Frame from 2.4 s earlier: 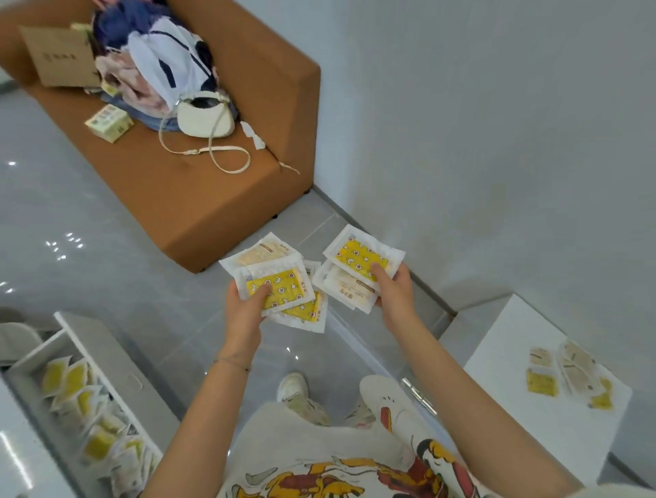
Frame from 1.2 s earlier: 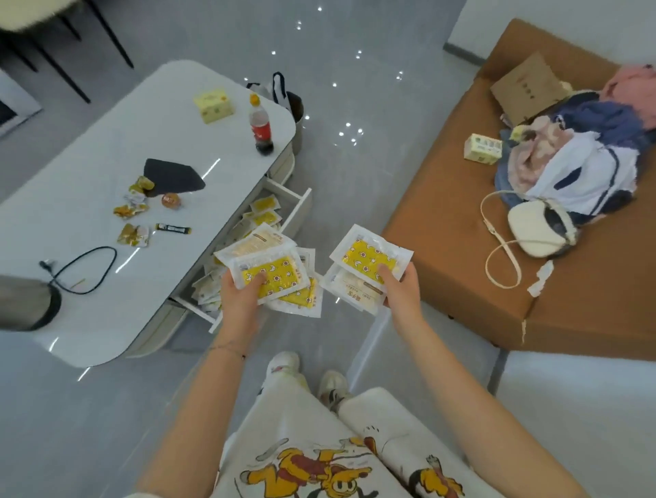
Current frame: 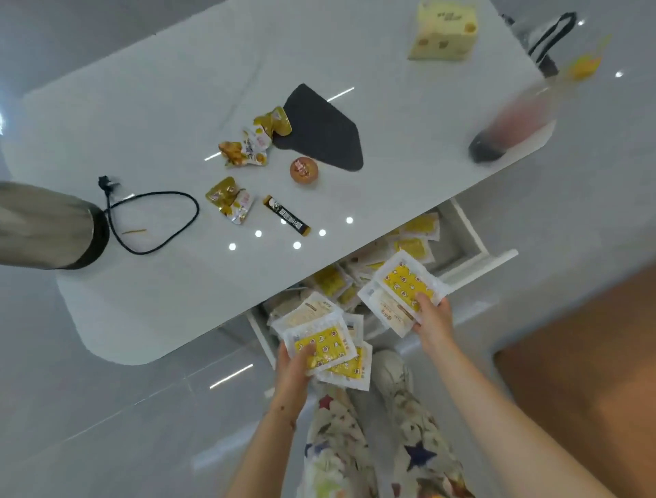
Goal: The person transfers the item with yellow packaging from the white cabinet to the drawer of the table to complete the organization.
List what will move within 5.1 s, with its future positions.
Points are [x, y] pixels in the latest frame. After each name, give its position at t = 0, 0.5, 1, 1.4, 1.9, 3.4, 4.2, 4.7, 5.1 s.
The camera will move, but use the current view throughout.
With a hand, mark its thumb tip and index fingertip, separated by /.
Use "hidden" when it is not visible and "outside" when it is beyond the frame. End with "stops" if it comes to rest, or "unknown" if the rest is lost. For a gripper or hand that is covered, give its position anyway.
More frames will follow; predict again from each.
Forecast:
bunch of yellow and white snack packets: [323, 342] [308, 311] [314, 308] [314, 308] [314, 308] hidden hidden hidden hidden
bunch of yellow and white snack packets: [402, 291] [389, 264] [392, 268] [392, 268] hidden hidden hidden hidden hidden
left hand: [315, 345]/[306, 331] [303, 306]/[286, 303] [320, 312]/[294, 281] [372, 401]/[301, 326] outside unknown
right hand: [416, 296]/[422, 288] [395, 264]/[412, 258] [407, 277]/[408, 237] [489, 350]/[466, 253] outside/[295, 438] unknown

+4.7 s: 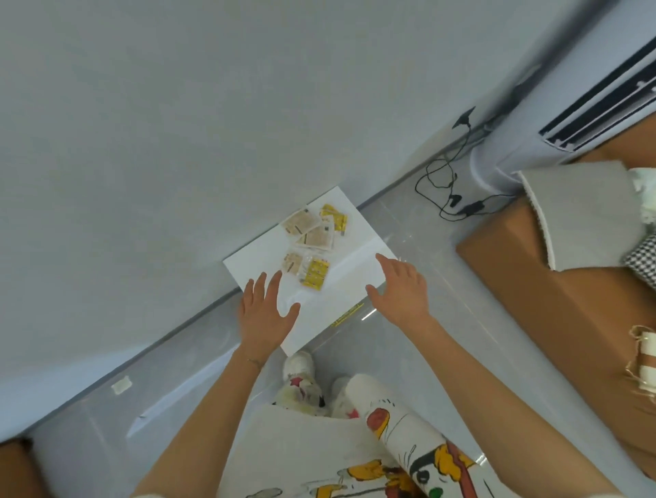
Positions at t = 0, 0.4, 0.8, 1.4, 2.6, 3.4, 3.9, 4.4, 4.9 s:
bunch of yellow and white snack packets: [310, 271] [310, 271] [310, 271] [302, 270] [306, 238] [306, 254] [291, 266] [233, 291] [204, 370]
bunch of beige and yellow snack packets: [324, 229] [324, 229] [324, 229] [327, 238] [335, 244] [334, 253] [331, 260] [306, 257] [271, 295]
left hand: [299, 301]/[276, 271] [313, 266]/[289, 252] [317, 267]/[291, 253] [301, 269]/[286, 263] [303, 236]/[290, 233] [308, 256]/[298, 253] [291, 266]/[274, 262] [236, 290]/[215, 286] [201, 371]/[166, 379]
right hand: [370, 283]/[381, 253] [325, 252]/[340, 233] [318, 228]/[337, 203] [330, 240]/[341, 229] [329, 250]/[335, 241] [329, 260]/[335, 248] [334, 267]/[336, 253] [320, 262]/[313, 244] [288, 297]/[278, 276]

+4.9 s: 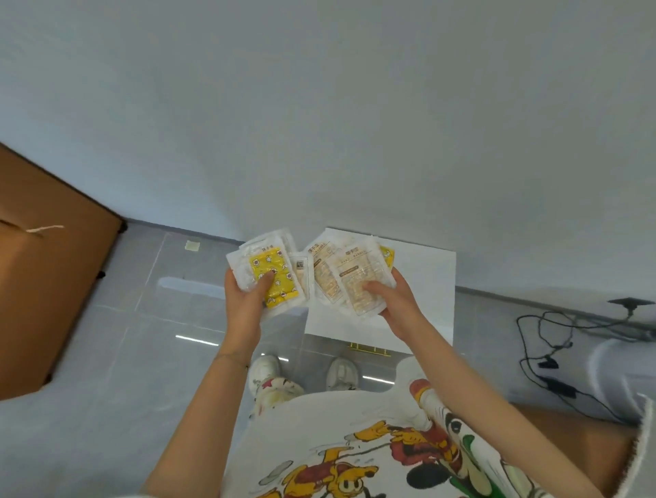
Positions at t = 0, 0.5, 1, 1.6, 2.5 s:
bunch of yellow and white snack packets: [272, 275] [108, 374] outside outside outside
bunch of beige and yellow snack packets: [351, 273] [210, 315] outside outside outside
left hand: [272, 272]/[249, 258] [107, 371]/[78, 368] outside outside outside
right hand: [361, 285]/[367, 266] [220, 327]/[228, 299] [16, 433]/[18, 398] outside outside

